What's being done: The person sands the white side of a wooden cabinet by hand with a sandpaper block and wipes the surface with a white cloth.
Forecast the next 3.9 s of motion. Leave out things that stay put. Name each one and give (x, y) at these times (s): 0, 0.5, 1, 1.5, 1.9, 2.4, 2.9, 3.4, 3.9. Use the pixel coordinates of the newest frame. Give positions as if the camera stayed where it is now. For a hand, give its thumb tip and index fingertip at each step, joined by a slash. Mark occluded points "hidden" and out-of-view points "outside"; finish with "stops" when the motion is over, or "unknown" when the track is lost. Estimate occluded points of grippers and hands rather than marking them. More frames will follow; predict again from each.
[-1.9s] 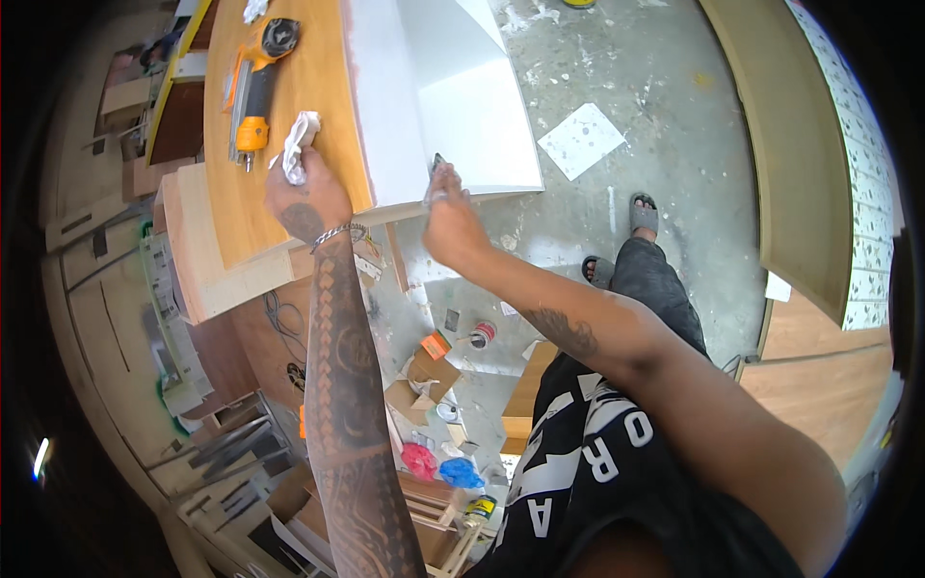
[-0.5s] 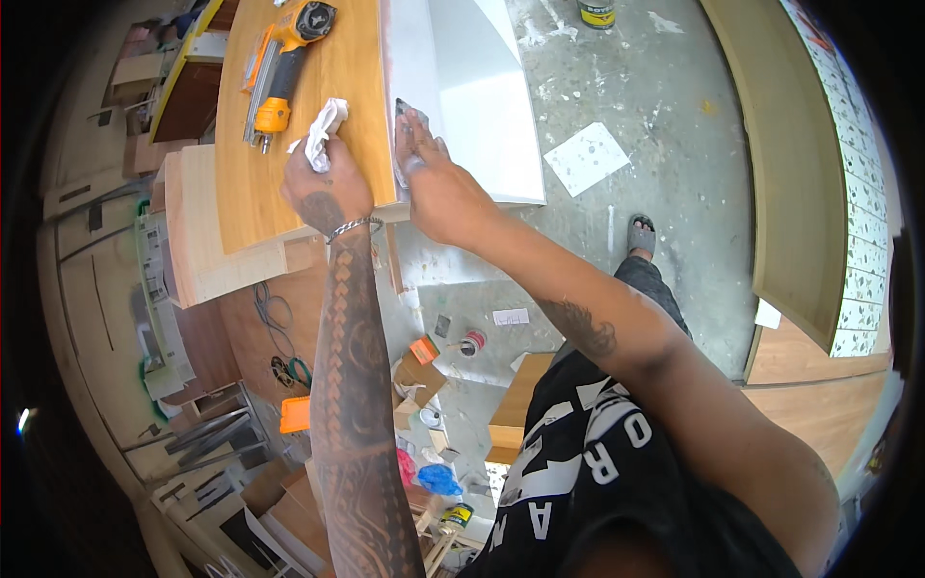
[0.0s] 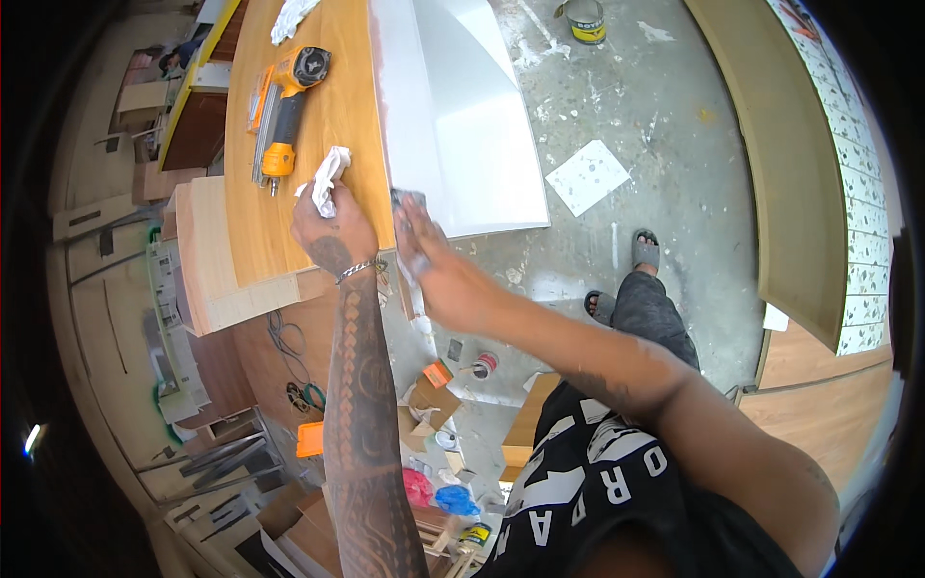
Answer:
grey sandpaper block: (408, 204) (399, 126) (404, 196) (430, 222) (412, 83) (419, 62) (424, 71) (432, 71) (436, 67)
crumpled white cloth: (330, 179) (328, 177) (320, 193) (323, 201) (322, 199) (329, 186) (332, 184) (341, 173) (347, 165)
left hand: (336, 178)/(323, 177) (337, 176)/(325, 171) (327, 195)/(319, 182) (328, 207)/(314, 194) (330, 203)/(313, 188) (336, 192)/(318, 179) (344, 193)/(325, 175) (353, 185)/(330, 172) (365, 170)/(335, 161)
right hand: (428, 246)/(400, 183) (412, 182)/(391, 132) (415, 245)/(396, 190) (434, 258)/(414, 213) (426, 142)/(413, 89) (432, 131)/(421, 76) (438, 121)/(426, 68) (447, 125)/(436, 72) (455, 122)/(439, 76)

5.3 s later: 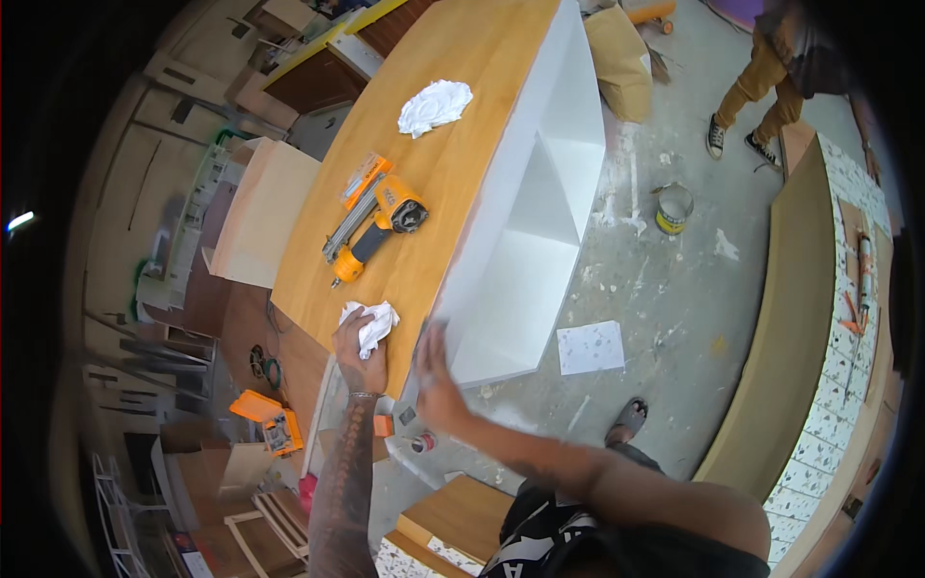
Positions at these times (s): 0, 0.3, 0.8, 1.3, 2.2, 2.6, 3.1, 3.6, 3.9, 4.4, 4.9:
grey sandpaper block: (432, 332) (508, 181) (632, 329) (759, 334) (717, 181) (724, 168) (680, 131) (703, 140) (676, 129) (688, 134) (703, 132)
crumpled white cloth: (374, 324) (384, 320) (369, 319) (410, 403) (494, 198) (440, 448) (472, 222) (409, 395) (477, 231) (414, 397) (510, 163)
left hand: (380, 337)/(373, 318) (391, 333)/(384, 313) (388, 324)/(375, 306) (428, 395)/(403, 408) (502, 213)/(468, 243) (431, 421)/(428, 435) (482, 201)/(472, 244) (416, 384)/(409, 395) (481, 197)/(474, 253) (423, 368)/(419, 396) (515, 126)/(511, 170)
right hand: (431, 376)/(422, 330) (491, 227)/(511, 179) (644, 335)/(637, 316) (770, 322)/(758, 319) (721, 176)/(715, 174) (721, 155)/(717, 158) (676, 117)/(669, 124) (696, 130)/(692, 136) (670, 116)/(666, 123) (685, 122)/(678, 126) (699, 118)/(694, 124)

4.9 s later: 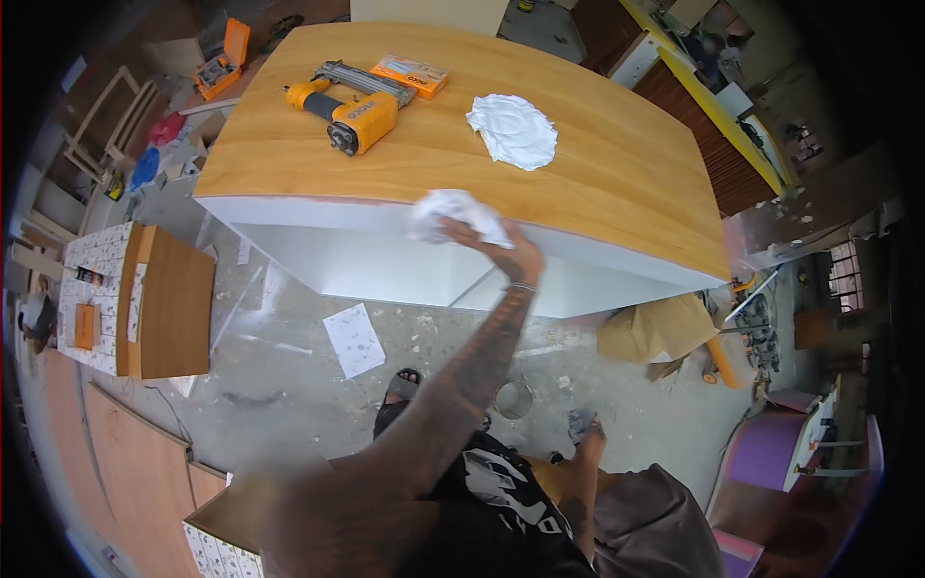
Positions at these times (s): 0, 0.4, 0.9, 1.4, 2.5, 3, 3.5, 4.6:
grey sandpaper block: (581, 423) (592, 407) (582, 421) (579, 431) (544, 426) (534, 416) (552, 405) (538, 391)
crumpled white cloth: (454, 217) (575, 331) (402, 196) (614, 249) (496, 225) (361, 197) (649, 237) (445, 199)
left hand: (504, 214)/(447, 219) (533, 300)/(559, 296) (422, 226)/(382, 204) (598, 265)/(619, 263) (467, 243)/(494, 243) (349, 211)/(380, 209) (632, 246)/(645, 252) (432, 231)/(460, 226)
right hand: (595, 419)/(590, 412) (603, 401)/(596, 394) (594, 415)/(591, 410) (586, 428)/(582, 424) (555, 429)/(552, 424) (548, 418)/(544, 413) (560, 406)/(555, 402) (553, 396)/(548, 390)

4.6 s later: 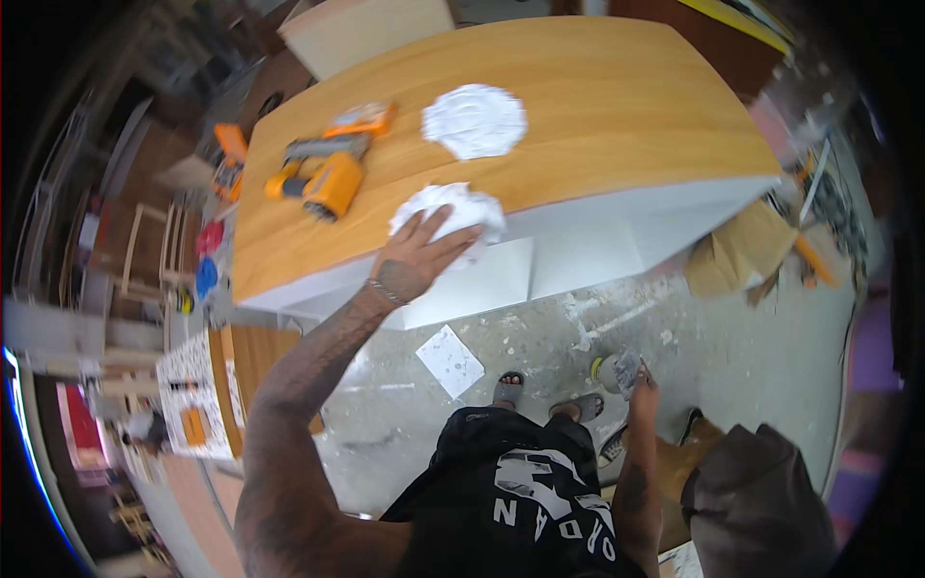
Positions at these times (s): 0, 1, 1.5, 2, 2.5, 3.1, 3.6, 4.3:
grey sandpaper block: (627, 368) (654, 377) (658, 383) (638, 364) (630, 355) (631, 377) (647, 413) (663, 451)
crumpled white cloth: (451, 218) (435, 235) (524, 241) (265, 316) (389, 235) (348, 253) (633, 181) (771, 182)
left hand: (450, 253)/(475, 238) (477, 236)/(425, 248) (536, 269)/(541, 262) (264, 328)/(270, 318) (430, 252)/(427, 222) (403, 253)/(396, 233) (669, 227)/(686, 209) (752, 208)/(757, 203)
right hand: (643, 371)/(638, 365) (664, 370)/(660, 363) (673, 377)/(666, 372) (648, 356)/(641, 352) (641, 346)/(637, 341) (641, 373)/(640, 367) (660, 414)/(659, 408) (673, 452)/(672, 447)

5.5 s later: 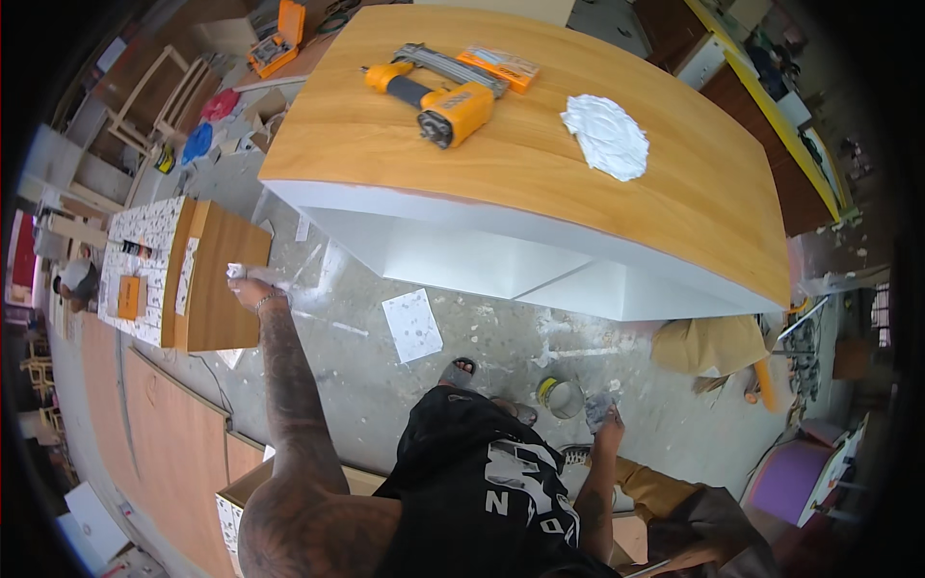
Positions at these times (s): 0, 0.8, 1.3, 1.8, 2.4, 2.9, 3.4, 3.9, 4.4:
grey sandpaper block: (600, 410) (598, 416) (599, 413) (595, 419) (598, 446) (612, 440) (604, 471) (596, 460) (552, 408)
crumpled white cloth: (240, 273) (328, 212) (311, 245) (434, 222) (311, 196) (648, 247) (748, 287) (698, 274) (515, 340)
left hand: (228, 271)/(236, 256) (328, 202)/(322, 210) (302, 236)/(312, 231) (426, 215)/(430, 224) (327, 201)/(329, 201) (639, 270)/(658, 252) (730, 300)/(739, 298) (684, 293)/(686, 291) (525, 316)/(512, 330)
right hand: (610, 405)/(604, 400) (607, 416)/(602, 410) (613, 417)/(608, 409) (607, 415)/(603, 408) (611, 443)/(609, 438) (622, 441)/(621, 434) (615, 473)/(610, 468) (606, 464)/(599, 459) (560, 410)/(559, 412)

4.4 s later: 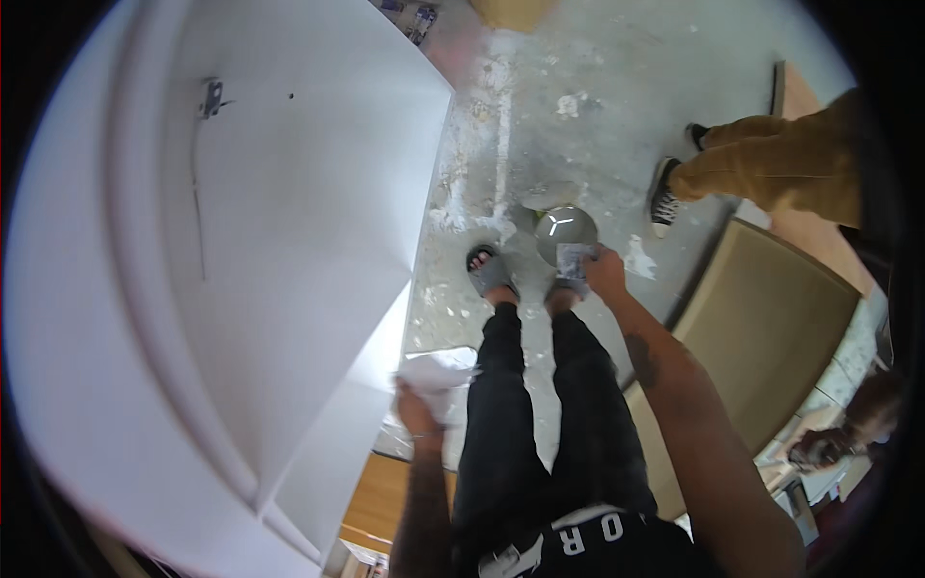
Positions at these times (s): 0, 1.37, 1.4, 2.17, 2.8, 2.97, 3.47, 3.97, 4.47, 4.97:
grey sandpaper block: (575, 262) hidden hidden (566, 240) hidden hidden hidden hidden hidden hidden
crumpled white cloth: (434, 381) (535, 271) (537, 271) (540, 268) (521, 247) (576, 251) (562, 235) (539, 244) (421, 379) (463, 422)
left hand: (397, 377)/(423, 373) (505, 262)/(523, 262) (504, 263)/(523, 264) (510, 258)/(527, 253) (502, 232)/(504, 224) (561, 225)/(567, 222) (557, 219)/(556, 202) (535, 228)/(524, 215) (410, 370)/(397, 366) (445, 433)/(444, 419)
right hand: (583, 253)/(587, 246) (555, 232)/(558, 220) (553, 230)/(556, 219) (560, 223)/(562, 205) (551, 243)/(553, 243) (545, 241)/(548, 239) (541, 240)/(545, 239) (543, 244)/(550, 239) (574, 240)/(576, 219) (601, 224)/(587, 215)

